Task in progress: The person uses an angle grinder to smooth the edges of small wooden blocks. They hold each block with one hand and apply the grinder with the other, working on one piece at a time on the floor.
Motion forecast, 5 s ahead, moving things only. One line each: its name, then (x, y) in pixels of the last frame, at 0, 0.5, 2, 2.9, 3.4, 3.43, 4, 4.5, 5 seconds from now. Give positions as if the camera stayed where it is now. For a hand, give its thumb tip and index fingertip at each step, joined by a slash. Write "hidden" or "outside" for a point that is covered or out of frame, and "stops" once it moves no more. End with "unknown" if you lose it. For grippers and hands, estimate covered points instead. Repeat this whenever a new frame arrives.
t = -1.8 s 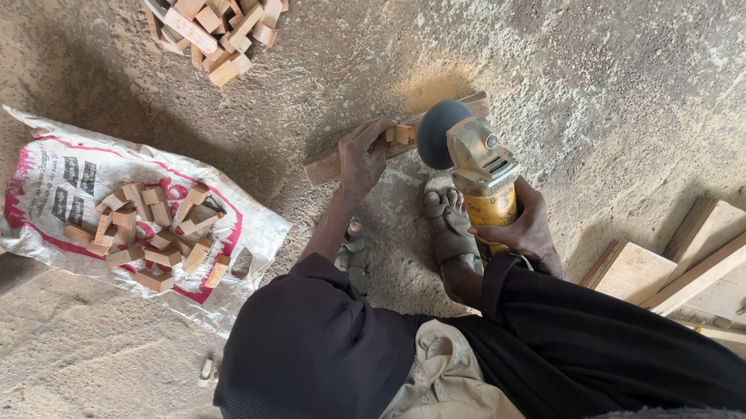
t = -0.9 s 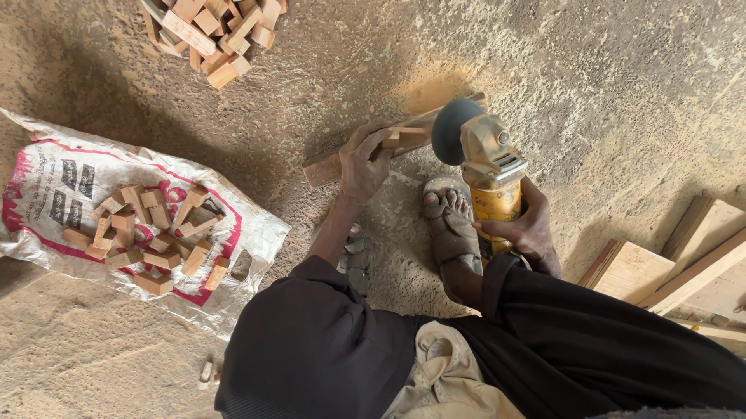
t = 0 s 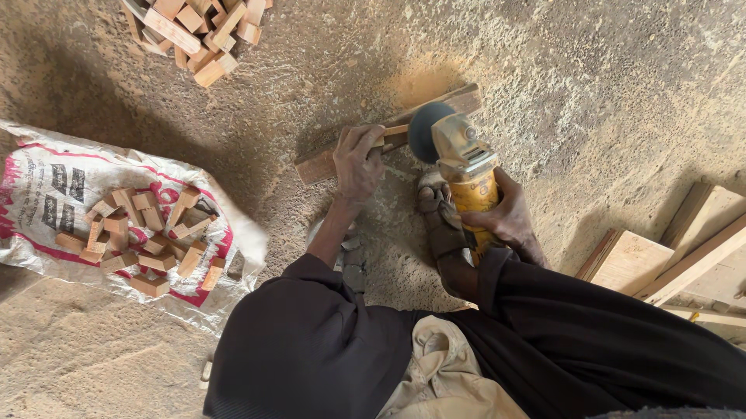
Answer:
yellow angle grinder: (465, 165) (466, 166) (483, 167) (452, 174) (461, 162) (459, 162) (450, 163) (443, 162) (456, 159)
left hand: (374, 147)/(381, 126) (379, 144)/(379, 123) (374, 152)/(377, 137) (379, 149)/(365, 114) (388, 146)/(368, 109) (386, 145)/(368, 109) (383, 145)/(364, 105) (389, 145)/(359, 102) (384, 146)/(359, 101)
right hand: (462, 217)/(469, 177) (462, 221)/(470, 176) (469, 220)/(485, 181) (449, 223)/(464, 171) (453, 211)/(469, 164) (453, 210)/(469, 163) (452, 212)/(467, 159) (446, 211)/(457, 162) (450, 208)/(465, 164)

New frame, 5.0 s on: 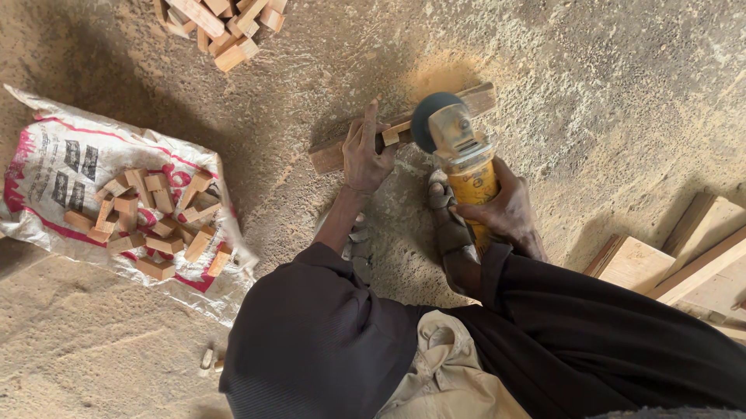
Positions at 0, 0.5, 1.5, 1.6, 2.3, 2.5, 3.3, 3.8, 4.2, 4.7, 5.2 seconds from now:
yellow angle grinder: (465, 158) (475, 160) (459, 165) (465, 163) (452, 160) (446, 157) (470, 160) (471, 162) (472, 162) (473, 163) (468, 166)
small notched wooden block: (396, 133) (397, 133) (397, 137) (398, 135) (394, 136) (390, 138) (384, 127) (355, 120) (355, 120) (378, 118) (402, 132)
left hand: (393, 143)/(372, 95) (396, 145)/(382, 109) (379, 150)/(387, 127) (382, 148)/(387, 126) (379, 148)/(386, 126) (378, 148)/(385, 126) (387, 147)/(377, 119) (366, 133)/(368, 115) (360, 123)/(356, 110) (357, 132)/(364, 118) (385, 142)/(390, 131)

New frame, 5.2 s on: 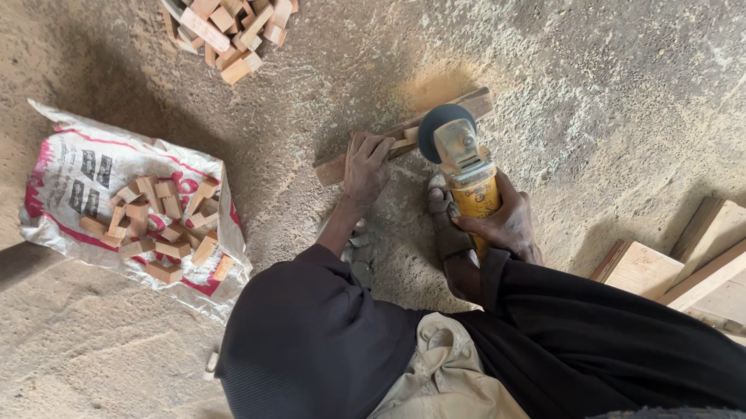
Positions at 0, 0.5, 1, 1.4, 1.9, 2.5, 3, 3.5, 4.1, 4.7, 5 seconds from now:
yellow angle grinder: (469, 172) (471, 171) (483, 164) (484, 168) (474, 172) (473, 168) (480, 163) (478, 166) (489, 169) (476, 177) (482, 172)
left hand: (387, 150)/(392, 138) (389, 153)/(395, 137) (390, 145)/(397, 134) (393, 163)/(403, 140) (396, 157)/(399, 129) (399, 151)/(402, 130) (399, 149)/(400, 129) (394, 153)/(398, 132) (410, 148)/(408, 124) (402, 144)/(409, 125) (405, 146)/(410, 124)
right hand: (457, 220)/(478, 171) (460, 218)/(479, 172) (468, 216)/(488, 176) (470, 219)/(489, 179) (464, 220)/(481, 177) (464, 217)/(481, 173) (466, 216)/(485, 172) (468, 218)/(482, 174) (472, 220)/(491, 183) (475, 232)/(482, 187) (476, 228)/(486, 181)

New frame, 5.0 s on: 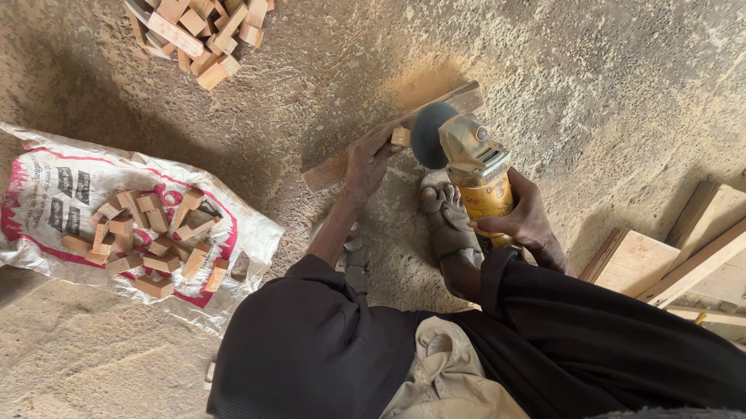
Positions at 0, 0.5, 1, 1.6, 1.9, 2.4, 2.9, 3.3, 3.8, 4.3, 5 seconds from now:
left hand: (396, 142)/(399, 119) (400, 145)/(402, 120) (397, 144)/(406, 127) (395, 135)/(407, 134) (392, 133)/(407, 133) (392, 134)/(407, 135) (389, 133)/(404, 134) (392, 138)/(403, 136) (392, 141)/(403, 139) (391, 155)/(403, 134) (401, 150)/(407, 133)

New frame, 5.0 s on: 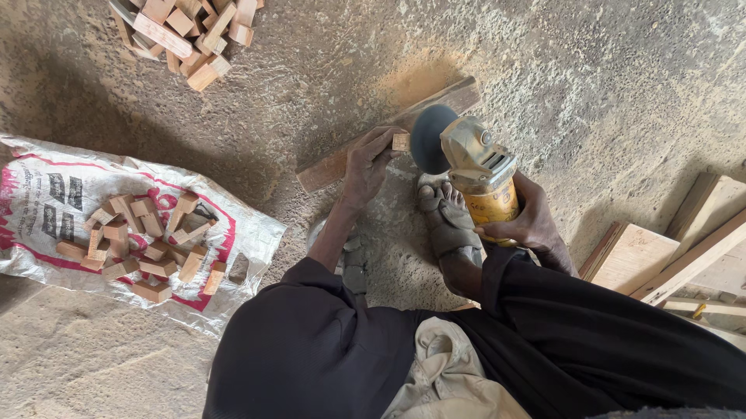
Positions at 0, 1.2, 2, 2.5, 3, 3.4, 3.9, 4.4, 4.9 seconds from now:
yellow angle grinder: (480, 171) (483, 170) (474, 173) (472, 173) (480, 168) (469, 173) (455, 173) (455, 166) (464, 160)
small notched wooden block: (400, 142) (395, 147) (385, 147) stops
left hand: (398, 147)/(404, 130) (393, 154)/(400, 135) (372, 137)/(386, 141) (377, 137)/(390, 139) (367, 137)/(383, 143) (377, 144)/(382, 133) stops
right hand: (479, 230)/(484, 177) (480, 229)/(486, 176) (469, 233)/(478, 181) (469, 234)/(477, 179) (472, 226)/(482, 177) (463, 226)/(475, 180) (453, 223)/(469, 169) (451, 217)/(467, 161) (457, 213)/(474, 168)

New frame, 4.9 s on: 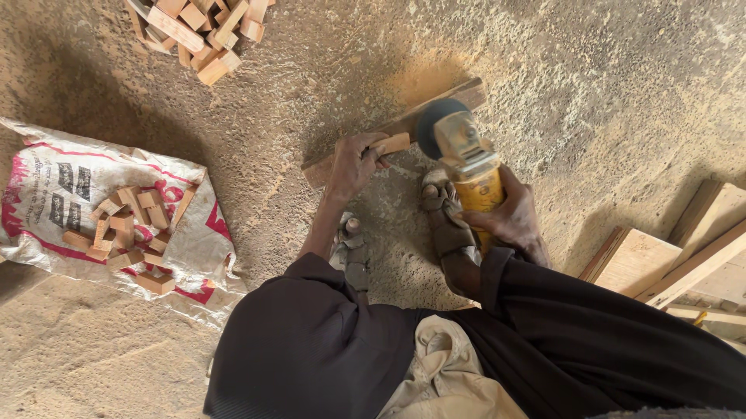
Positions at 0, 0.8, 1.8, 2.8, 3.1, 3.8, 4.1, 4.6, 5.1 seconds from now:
yellow angle grinder: (469, 162) (481, 171) (463, 171) (465, 168) (488, 166) (478, 162) (484, 161) (474, 171) (454, 166)
small notched wooden block: (390, 144) (382, 134) (393, 139) (391, 142) (378, 132) (315, 134) (328, 129) (377, 132) (385, 135)
left hand: (381, 146)/(388, 132) (376, 139)/(376, 121) (388, 146)/(391, 123) (386, 145)/(390, 124) (379, 138)/(376, 107) (306, 138)/(295, 105) (324, 135)/(304, 108) (379, 135)/(368, 107) (374, 144)/(373, 123)
right hand: (460, 214)/(478, 170) (467, 221)/(483, 179) (460, 228)/(473, 173) (463, 223)/(476, 176) (469, 216)/(492, 174) (464, 209)/(497, 161) (463, 209)/(497, 165) (462, 217)/(493, 168) (448, 216)/(468, 162)

